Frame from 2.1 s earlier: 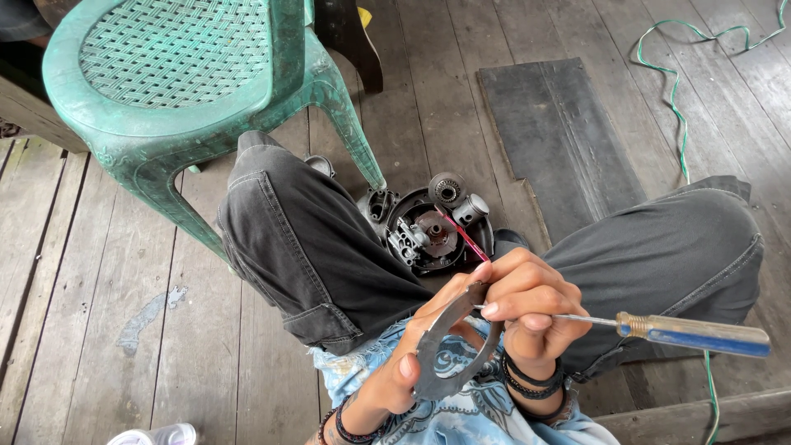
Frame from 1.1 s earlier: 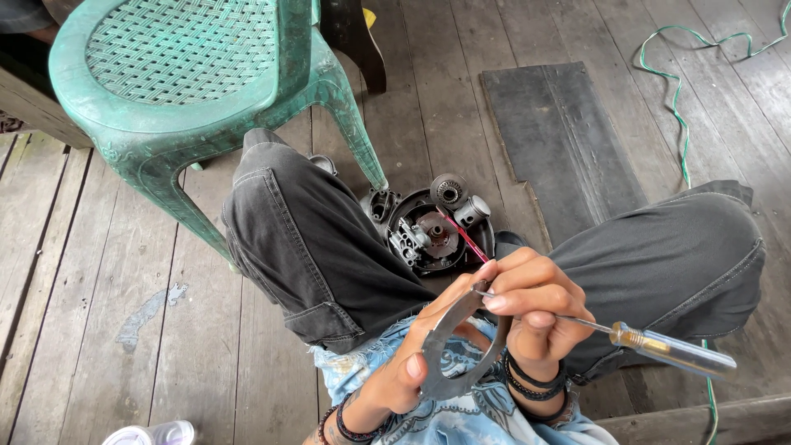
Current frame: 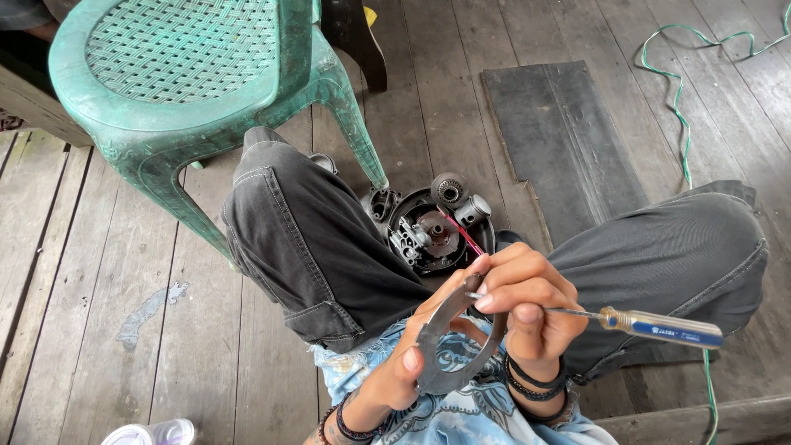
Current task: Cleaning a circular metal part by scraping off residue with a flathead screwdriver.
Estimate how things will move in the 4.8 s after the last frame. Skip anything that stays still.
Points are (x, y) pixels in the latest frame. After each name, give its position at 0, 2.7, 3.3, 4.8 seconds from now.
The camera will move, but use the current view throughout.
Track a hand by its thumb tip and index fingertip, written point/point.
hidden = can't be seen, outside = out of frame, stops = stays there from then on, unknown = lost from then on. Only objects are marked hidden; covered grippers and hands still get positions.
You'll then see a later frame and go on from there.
flat gray metal ring plate: (459, 336) hidden (489, 305) (513, 323)
blue-handled flathead screwdriver: (599, 318) hidden (633, 333) (600, 337)
right hand: (520, 305)/(485, 309) (591, 294)/(578, 278) (595, 283)/(579, 270) (534, 316)/(536, 309)

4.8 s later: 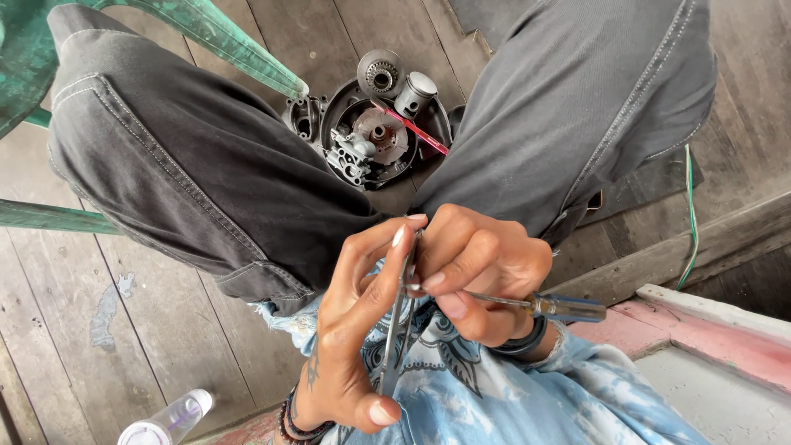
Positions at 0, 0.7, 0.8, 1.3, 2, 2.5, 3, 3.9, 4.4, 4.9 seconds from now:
flat gray metal ring plate: (398, 324) (383, 327) (384, 327) (379, 334) (379, 336) (375, 350) (374, 356) (376, 355) (381, 353) (385, 346)
blue-handled flathead screwdriver: (525, 304) (518, 311) (517, 306) (517, 309) (516, 318) (520, 333) (515, 334) (518, 334) (520, 331) (517, 327)
left hand: (408, 398)/(420, 233) (377, 414)/(405, 241) (374, 420)/(404, 241) (364, 426)/(394, 241) (358, 425)/(402, 239) outside/(411, 252) (359, 443)/(407, 255) outside/(409, 258) (367, 442)/(410, 250) (378, 431)/(412, 252)
right hand: (442, 290)/(437, 287) (428, 304)/(423, 299) (427, 300)/(422, 296) (417, 296)/(415, 294) (424, 296)/(415, 293) (434, 301)/(426, 297) (428, 303)/(425, 299) (431, 308)/(426, 303) (429, 305)/(424, 300) (432, 302)/(428, 296)

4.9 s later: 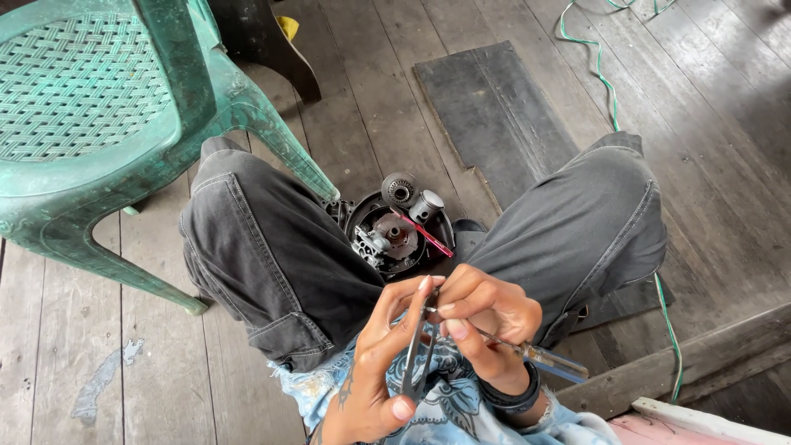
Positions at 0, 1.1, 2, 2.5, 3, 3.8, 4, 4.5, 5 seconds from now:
flat gray metal ring plate: (420, 346) (415, 344) (417, 345) (413, 350) (403, 360) (402, 362) (405, 361) (411, 355) (409, 354)
blue-handled flathead screwdriver: (512, 346) (505, 342) (504, 349) (502, 357) (490, 362) (514, 342) (522, 336) (534, 334) (531, 329)
left hand: (419, 395)/(438, 287) (416, 392)/(429, 282) (416, 399)/(432, 286) (410, 403)/(429, 286) (388, 403)/(419, 284) (382, 405)/(418, 284) (385, 406)/(421, 285) (389, 402)/(434, 284) (385, 399)/(436, 283)
right hand: (450, 327)/(448, 320) (441, 325)/(440, 321) (442, 330)/(442, 327) (438, 336)/(439, 334) (428, 338)/(426, 324) (448, 337)/(422, 330) (454, 331)/(423, 327) (462, 320)/(435, 325) (464, 316)/(440, 321)

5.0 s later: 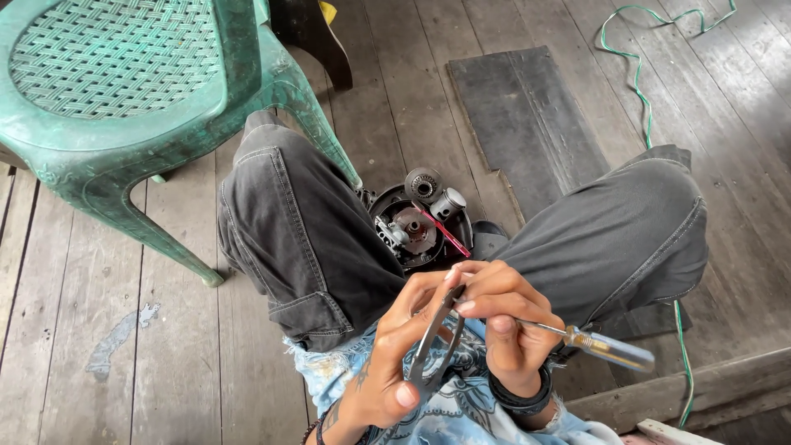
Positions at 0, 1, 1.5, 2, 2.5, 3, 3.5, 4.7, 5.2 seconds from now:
flat gray metal ring plate: (438, 344) (434, 348) (435, 345) (430, 344) (430, 344) (432, 341) (449, 248) (439, 37) (441, 138)
blue-handled flathead screwdriver: (559, 331) (560, 338) (564, 331) (556, 330) (552, 330) (554, 331) (592, 296) (540, 38) (555, 64)
left hand: (416, 384)/(464, 278) (413, 398)/(464, 289) (414, 398)/(466, 290) (408, 394)/(461, 285) (406, 390)/(460, 283) (409, 382)/(461, 280) (383, 231)/(451, 178) (405, 5)/outside (396, 127)/(423, 120)
right hand: (491, 313)/(464, 316) (498, 332)/(471, 337) (504, 327)/(478, 331) (492, 327)/(469, 334) (495, 323)/(467, 329) (499, 320)/(471, 323) (559, 267)/(519, 245) (515, 3)/(476, 46) unknown

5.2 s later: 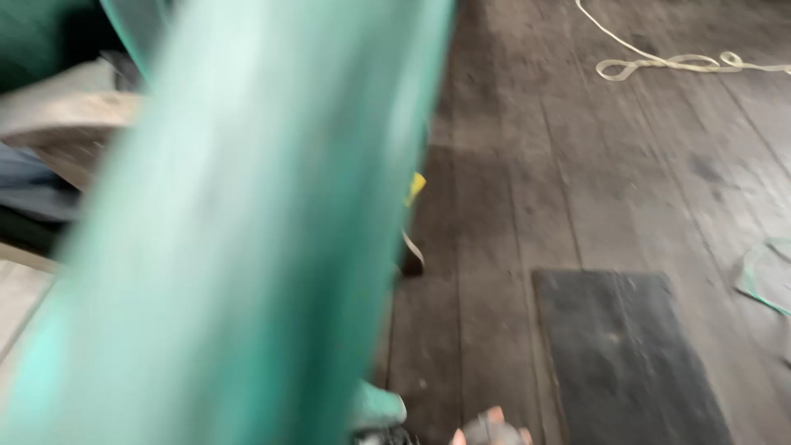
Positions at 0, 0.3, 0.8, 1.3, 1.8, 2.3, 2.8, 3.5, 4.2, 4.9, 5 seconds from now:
flat gray metal ring plate: (492, 433) outside outside outside outside outside outside outside outside outside outside
left hand: (436, 402)/(473, 383) (431, 427)/(468, 402) outside outside outside outside outside outside outside outside outside

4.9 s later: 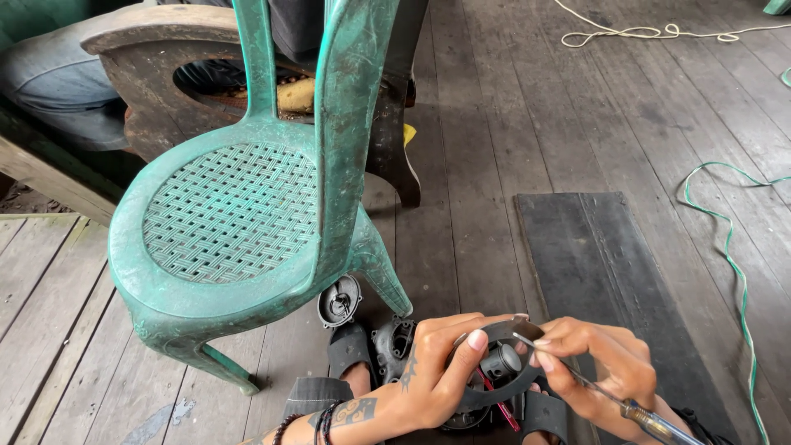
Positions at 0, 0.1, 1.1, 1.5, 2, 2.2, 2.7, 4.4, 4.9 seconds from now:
flat gray metal ring plate: (499, 363) (501, 364) (501, 361) (505, 364) (511, 366) (509, 360) (504, 358) (583, 378) (591, 389)
blue-handled flathead screwdriver: (615, 400) (617, 398) (627, 392) (627, 395) (632, 419) (621, 418) (624, 400) (684, 397) (685, 405)
left hand: (482, 339)/(518, 321) (485, 338)/(519, 326) (484, 339)/(522, 322) (483, 335)/(524, 329) (481, 346)/(530, 332) (492, 358)/(518, 326) (499, 341)/(525, 332) unknown
right hand: (540, 363)/(552, 362) (544, 356)/(552, 351) (549, 358)/(558, 354) (551, 357)/(557, 355) (567, 373)/(566, 366) (546, 378)/(551, 372) (555, 362)/(560, 356) (634, 334)/(633, 329) (645, 351)/(647, 341)

